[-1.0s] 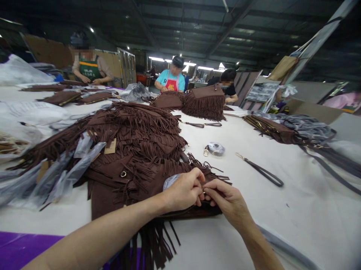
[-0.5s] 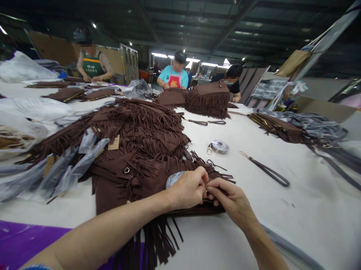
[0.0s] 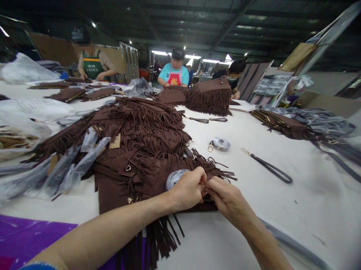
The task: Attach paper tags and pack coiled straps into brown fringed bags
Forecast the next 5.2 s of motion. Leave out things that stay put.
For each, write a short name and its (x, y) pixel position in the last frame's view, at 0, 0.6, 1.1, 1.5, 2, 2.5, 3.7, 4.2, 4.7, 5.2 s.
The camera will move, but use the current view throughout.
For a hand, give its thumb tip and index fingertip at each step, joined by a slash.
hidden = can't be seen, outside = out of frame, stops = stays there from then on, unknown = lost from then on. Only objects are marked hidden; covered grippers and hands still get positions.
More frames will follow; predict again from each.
coiled strap in plastic wrap: (176, 178) (176, 178) (176, 178) (176, 178) (176, 178) (176, 178) (176, 178) (176, 178) (212, 190) (236, 176)
left hand: (201, 189)/(205, 186) (200, 187)/(204, 188) (199, 187)/(200, 191) (199, 184)/(199, 189) (200, 186)/(198, 190) (202, 188)/(201, 191) (205, 193)/(203, 194) (203, 185)/(201, 187) (205, 186)/(210, 178) (170, 185)/(174, 187)
right hand: (209, 187)/(209, 196) (210, 187)/(209, 194) (207, 188)/(207, 195) (208, 185)/(209, 193) (209, 187)/(211, 195) (209, 188)/(212, 197) (209, 191)/(215, 201) (212, 187)/(211, 193) (212, 193)/(209, 176) (240, 186)/(240, 177)

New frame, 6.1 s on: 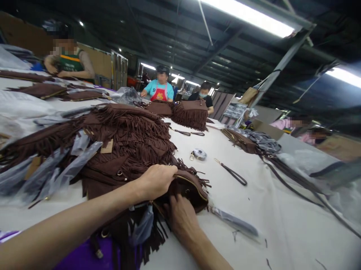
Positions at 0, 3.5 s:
brown fringed bag: (185, 189) (175, 168)
left hand: (172, 178)/(171, 182) (175, 176)/(178, 178)
right hand: (175, 199)/(171, 188) (211, 201)/(210, 200)

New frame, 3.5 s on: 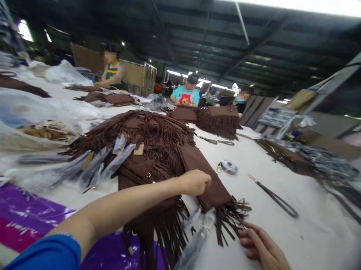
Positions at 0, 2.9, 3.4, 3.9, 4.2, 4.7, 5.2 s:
brown fringed bag: (204, 178) hidden hidden (227, 201) stops
brown paper tag with string: hidden (56, 131) (34, 96) (170, 165) (201, 185) (236, 203) outside
left hand: (205, 188)/(208, 191) (56, 126)/(53, 127) (30, 95)/(37, 97) (170, 158)/(170, 162) (202, 176)/(200, 180) (221, 222)/(214, 234) (216, 256)/(219, 258)

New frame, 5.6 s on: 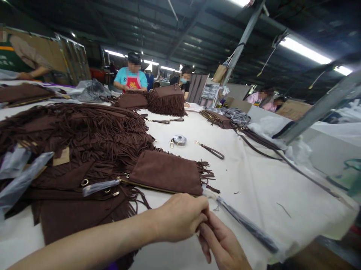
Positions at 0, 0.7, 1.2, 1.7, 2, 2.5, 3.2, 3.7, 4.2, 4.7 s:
brown fringed bag: (168, 173) (166, 177) (163, 181) (165, 181) stops
brown paper tag with string: (204, 231) (212, 243) (163, 268) (213, 264) hidden hidden hidden hidden hidden hidden
left hand: (203, 220)/(204, 223) (194, 197)/(193, 212) (180, 211)/(177, 204) (176, 214)/(182, 212) (180, 210)/(178, 208) (179, 216)/(181, 208) (180, 216)/(182, 211) (178, 218)/(184, 214) (180, 219)/(184, 214) (183, 214)/(185, 220)
right hand: (199, 223)/(190, 223) (209, 225)/(213, 240) (164, 245)/(156, 254) (205, 229)/(202, 229) (194, 221)/(193, 228) (189, 219)/(193, 233) (190, 220)/(196, 236) (190, 219)/(190, 228) (191, 219)/(191, 229) (189, 215)/(193, 229)

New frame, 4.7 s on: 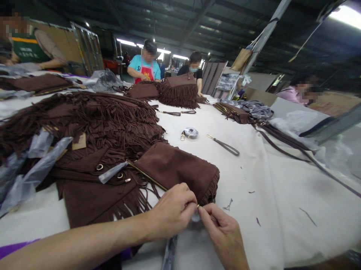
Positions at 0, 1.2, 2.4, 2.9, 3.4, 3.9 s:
brown fringed bag: (178, 170) (171, 163) stops
brown paper tag with string: hidden (221, 222) (210, 199) (209, 197) (208, 195) (209, 176)
left hand: (193, 206)/(195, 213) (188, 178)/(189, 179) (202, 178)/(200, 180) (200, 148)/(204, 148) (194, 173)/(195, 173) (203, 178)/(205, 174)
right hand: (200, 208)/(202, 222) (203, 190)/(201, 195) (204, 171)/(203, 169) unknown

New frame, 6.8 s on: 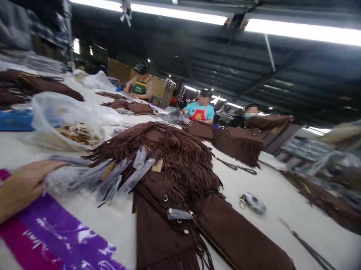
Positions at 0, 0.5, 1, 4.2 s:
brown fringed bag: (240, 236) hidden hidden (261, 259)
bundle of white plastic fasteners: hidden (97, 159) (122, 160) hidden

